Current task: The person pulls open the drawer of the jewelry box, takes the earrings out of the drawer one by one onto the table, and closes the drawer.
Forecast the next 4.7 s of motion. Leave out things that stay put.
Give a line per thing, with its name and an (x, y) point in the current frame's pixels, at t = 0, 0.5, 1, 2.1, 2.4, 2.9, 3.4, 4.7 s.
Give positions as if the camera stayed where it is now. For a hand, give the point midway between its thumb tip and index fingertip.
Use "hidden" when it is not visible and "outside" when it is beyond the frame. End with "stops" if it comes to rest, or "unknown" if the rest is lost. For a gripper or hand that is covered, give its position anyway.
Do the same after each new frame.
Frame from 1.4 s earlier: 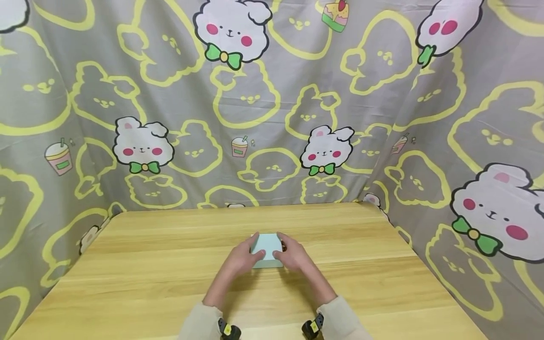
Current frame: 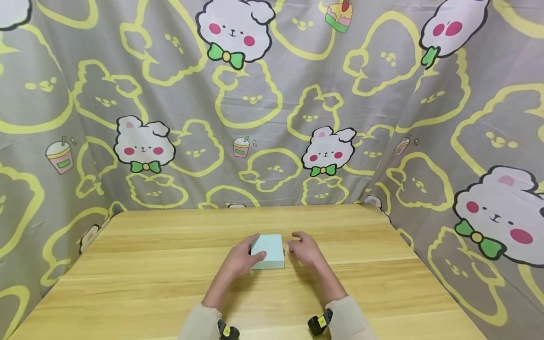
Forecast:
right hand: (290, 239) (284, 251) (284, 254) (283, 254) (282, 253) (285, 254) (289, 253) (297, 253)

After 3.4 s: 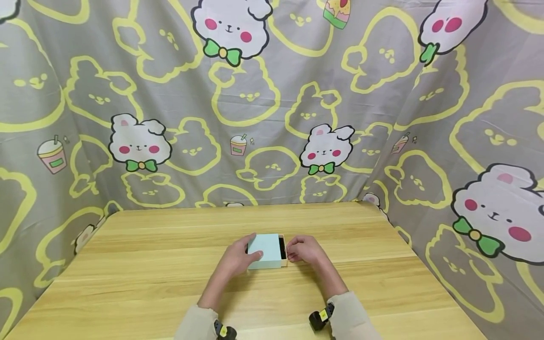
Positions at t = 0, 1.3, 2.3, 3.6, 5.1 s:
right hand: (287, 252) (296, 251) (300, 252) (295, 241) (287, 254)

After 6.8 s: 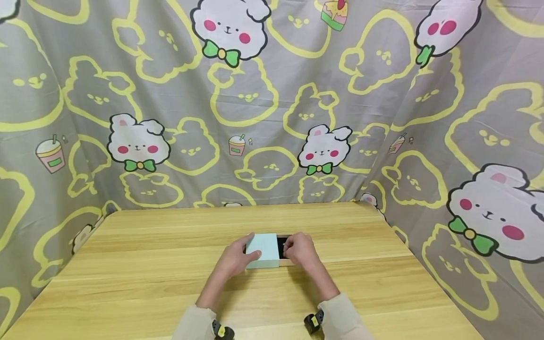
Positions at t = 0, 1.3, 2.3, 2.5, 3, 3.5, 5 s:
small silver stud earring: (285, 252) (285, 252) (285, 249) (286, 247) (290, 241) (294, 236) (317, 240)
right hand: (286, 256) (287, 254) (287, 251) (288, 248) (292, 243) (297, 239) (319, 239)

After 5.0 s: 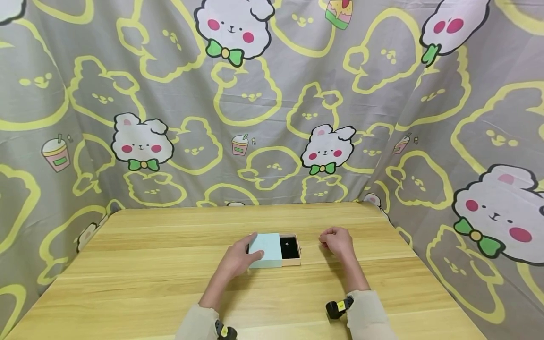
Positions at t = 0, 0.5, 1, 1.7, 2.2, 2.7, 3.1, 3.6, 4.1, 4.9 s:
right hand: (322, 240) (327, 245) (327, 248) (326, 248) (325, 247) (325, 240) (314, 232) (295, 234) (287, 241) (284, 245)

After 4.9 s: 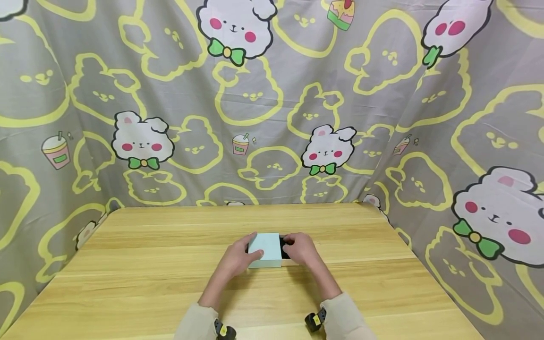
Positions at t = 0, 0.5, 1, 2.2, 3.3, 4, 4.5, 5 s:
small silver stud earring: hidden (286, 245) (287, 245) (286, 245) (286, 243) (299, 237) (311, 237) (317, 241)
right hand: (284, 244) (284, 246) (286, 248) (287, 252) (288, 248) (302, 240) (313, 240) (322, 244)

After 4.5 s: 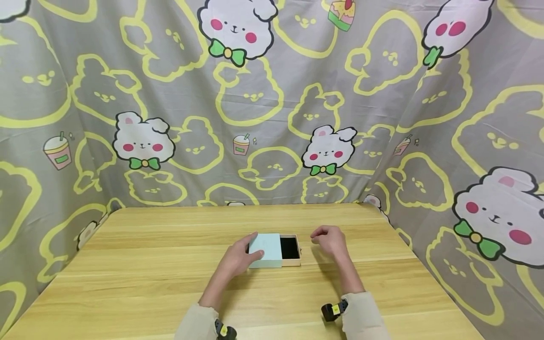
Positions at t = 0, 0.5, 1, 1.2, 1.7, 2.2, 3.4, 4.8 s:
small silver stud earring: (311, 237) (318, 241) (322, 245) (322, 245) (322, 245) (322, 246) hidden hidden
right hand: (314, 240) (322, 245) (326, 248) (326, 248) (326, 249) (326, 249) (317, 238) (296, 244)

